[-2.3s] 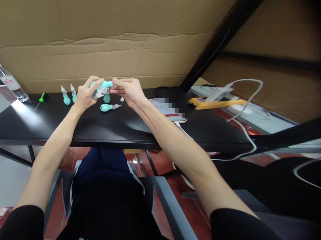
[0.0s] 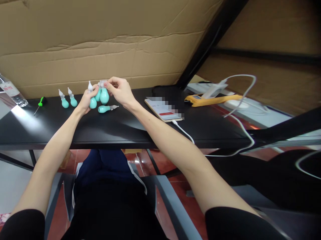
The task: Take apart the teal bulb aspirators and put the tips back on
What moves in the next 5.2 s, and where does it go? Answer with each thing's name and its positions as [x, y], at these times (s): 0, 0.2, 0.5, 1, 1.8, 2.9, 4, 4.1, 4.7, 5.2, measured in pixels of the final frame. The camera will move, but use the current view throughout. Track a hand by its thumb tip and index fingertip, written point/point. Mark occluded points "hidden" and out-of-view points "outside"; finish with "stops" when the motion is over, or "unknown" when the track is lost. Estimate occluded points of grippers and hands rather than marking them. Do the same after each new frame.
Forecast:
teal bulb aspirator: [104, 95] [103, 95] [105, 96] [108, 95] [108, 95] [107, 89] [105, 90] [105, 90] [106, 87] [105, 90]
teal bulb aspirator: [98, 93] [97, 91] [98, 92] [101, 91] [101, 92] [102, 89] stops
teal bulb aspirator: [93, 100] [92, 98] [92, 99] [95, 100] [95, 101] [98, 93] [96, 93] [95, 93] [98, 92] [98, 95]
white aspirator tip: hidden hidden hidden hidden hidden [114, 84] [107, 89] [107, 89] [111, 82] [109, 85]
left hand: [102, 84]/[100, 90] [102, 84]/[98, 88] [103, 84]/[95, 87] [111, 94]/[106, 89] [112, 98]/[107, 93] [102, 97]/[102, 93] [102, 94]/[99, 92] [103, 93]/[99, 92] [106, 91]/[103, 91] [100, 92]/[103, 89]
right hand: [95, 81]/[105, 88] [95, 81]/[104, 88] [96, 82]/[104, 89] [99, 81]/[106, 86] [102, 81]/[105, 86] [109, 85]/[112, 84] [105, 92]/[106, 91] [106, 92]/[106, 92] [103, 85]/[106, 82] [106, 87]/[107, 85]

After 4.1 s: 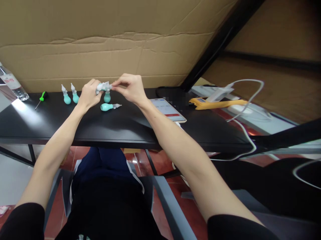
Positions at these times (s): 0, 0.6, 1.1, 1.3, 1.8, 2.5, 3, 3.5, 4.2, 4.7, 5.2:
white aspirator tip: [111, 87] [115, 79] [113, 82] [113, 83] [114, 80] [108, 74] [110, 75] [110, 78] [109, 78] stops
white aspirator tip: hidden hidden hidden hidden hidden [126, 85] [111, 81] [110, 85] stops
left hand: [106, 90]/[102, 89] [110, 89]/[106, 88] [104, 89]/[107, 85] [104, 89]/[106, 87] [106, 86]/[106, 84] [104, 85]/[103, 81] [106, 87]/[104, 83] [102, 90]/[105, 85] [105, 90]/[105, 85] [107, 88]/[105, 82] [105, 88]/[103, 78]
right hand: [110, 89]/[110, 89] [107, 82]/[110, 79] [109, 84]/[111, 82] [110, 84]/[111, 82] [106, 77]/[113, 79] [120, 84]/[125, 84] [105, 84]/[108, 81] [107, 87]/[107, 85] [105, 84]/[107, 84] [102, 84]/[106, 83] [101, 88]/[107, 85]

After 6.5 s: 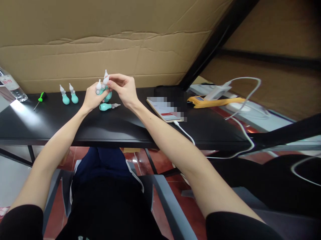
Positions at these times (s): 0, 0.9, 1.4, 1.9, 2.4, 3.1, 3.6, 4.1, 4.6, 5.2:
teal bulb aspirator: [108, 94] [113, 97] [114, 94] [121, 88] [115, 94] [119, 87] stops
teal bulb aspirator: [104, 85] [106, 90] [101, 90] [92, 91] [92, 94] [91, 96] [91, 96] [89, 95] [89, 97] [91, 97]
teal bulb aspirator: [99, 91] [101, 99] [97, 99] [87, 90] [87, 92] [81, 90] [83, 87] [88, 88] [93, 88] [93, 88]
white aspirator tip: [106, 75] [108, 80] [103, 80] [92, 81] [91, 85] [81, 99] stops
white aspirator tip: [106, 80] [108, 79] [109, 78] [121, 78] [113, 84] stops
left hand: [111, 89]/[106, 91] [116, 96]/[108, 98] [111, 88]/[105, 92] [95, 92]/[91, 89] [94, 96]/[90, 94] [79, 81]/[78, 85] [88, 85]/[83, 87] [84, 91]/[83, 86] [87, 91]/[82, 86] [89, 91]/[86, 94]
right hand: [102, 82]/[102, 80] [102, 82]/[102, 84] [100, 81]/[101, 78] [111, 78]/[113, 76] [110, 92]/[109, 86] [110, 80]/[107, 79] [102, 108]/[100, 107] stops

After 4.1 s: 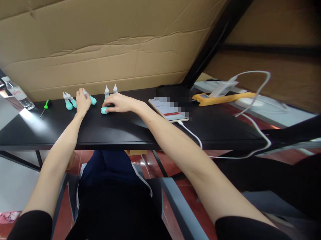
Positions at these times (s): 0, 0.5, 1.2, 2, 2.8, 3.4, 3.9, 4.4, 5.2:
teal bulb aspirator: [105, 110] [105, 110] [105, 110] [105, 110] [105, 109] [106, 110] [100, 102] [100, 95] [97, 92]
white aspirator tip: hidden hidden hidden hidden hidden hidden hidden [109, 91] [116, 84]
left hand: [87, 96]/[86, 92] [90, 96]/[84, 92] [92, 96]/[89, 99] [65, 86]/[70, 92] [70, 87]/[70, 85] [65, 88]/[68, 86] [77, 86]/[75, 77] [103, 97]/[103, 84] [101, 96]/[102, 88]
right hand: [105, 111]/[103, 111] [106, 111]/[103, 110] [107, 111]/[103, 110] [106, 111]/[103, 110] [106, 111]/[103, 110] [109, 113]/[104, 110] [100, 103]/[97, 99] [102, 83]/[106, 88] [107, 72]/[115, 88]

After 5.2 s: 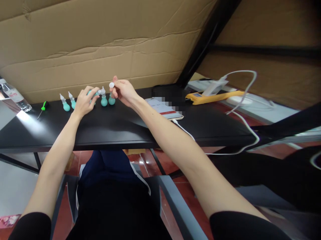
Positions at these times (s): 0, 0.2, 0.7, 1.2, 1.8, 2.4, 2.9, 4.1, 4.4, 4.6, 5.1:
teal bulb aspirator: [89, 104] [89, 104] [89, 104] [89, 104] [89, 104] [89, 104] [89, 104] [92, 103] [95, 103] [96, 101] [88, 100]
teal bulb aspirator: [94, 93] [93, 93] [92, 97] [98, 100] [102, 100] [90, 90] [105, 104] [107, 109] stops
white aspirator tip: [81, 105] [81, 105] [81, 105] [81, 105] [81, 105] [81, 105] [81, 105] hidden hidden hidden [84, 87]
white aspirator tip: [112, 85] [118, 80] [121, 101] hidden hidden [121, 102] stops
clear aspirator collar: [100, 92] [99, 89] [98, 94] [104, 96] [108, 97] [120, 79] [124, 88] [123, 98] stops
left hand: [98, 97]/[99, 90] [98, 96]/[97, 89] [94, 99]/[94, 95] [103, 100]/[102, 96] [108, 100]/[105, 94] [94, 88]/[94, 83] [108, 104]/[103, 102] [89, 107]/[92, 102] [90, 104]/[97, 101] [94, 102]/[96, 96] [91, 85]/[89, 86]
right hand: [103, 73]/[111, 89] [109, 71]/[115, 86] [116, 99]/[123, 99] [97, 86]/[109, 99] [96, 83]/[110, 99] [108, 66]/[117, 85] [123, 92]/[121, 88] [126, 93]/[120, 92] [125, 91]/[120, 91] [125, 91]/[120, 91] [126, 85]/[120, 85]

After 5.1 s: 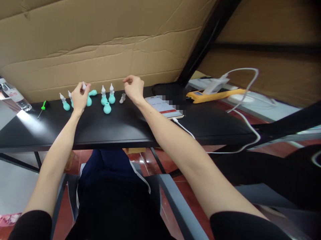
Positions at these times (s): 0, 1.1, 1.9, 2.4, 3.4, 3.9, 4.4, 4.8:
teal bulb aspirator: [88, 99] [97, 100] [97, 99] [96, 100] [96, 100] [96, 100] [96, 100] hidden
white aspirator tip: [84, 86] [102, 97] [103, 96] [124, 88] [125, 99] stops
left hand: [91, 84]/[89, 86] [103, 99]/[103, 100] [105, 99]/[105, 95] [103, 97]/[102, 100] [103, 98]/[101, 101] [103, 97]/[101, 101] [103, 98]/[102, 101] [99, 94]/[104, 96]
right hand: [126, 84]/[120, 84] [96, 92]/[106, 100] [99, 92]/[108, 99] [124, 80]/[123, 90] [121, 95]/[125, 96] [121, 96]/[125, 99] unknown

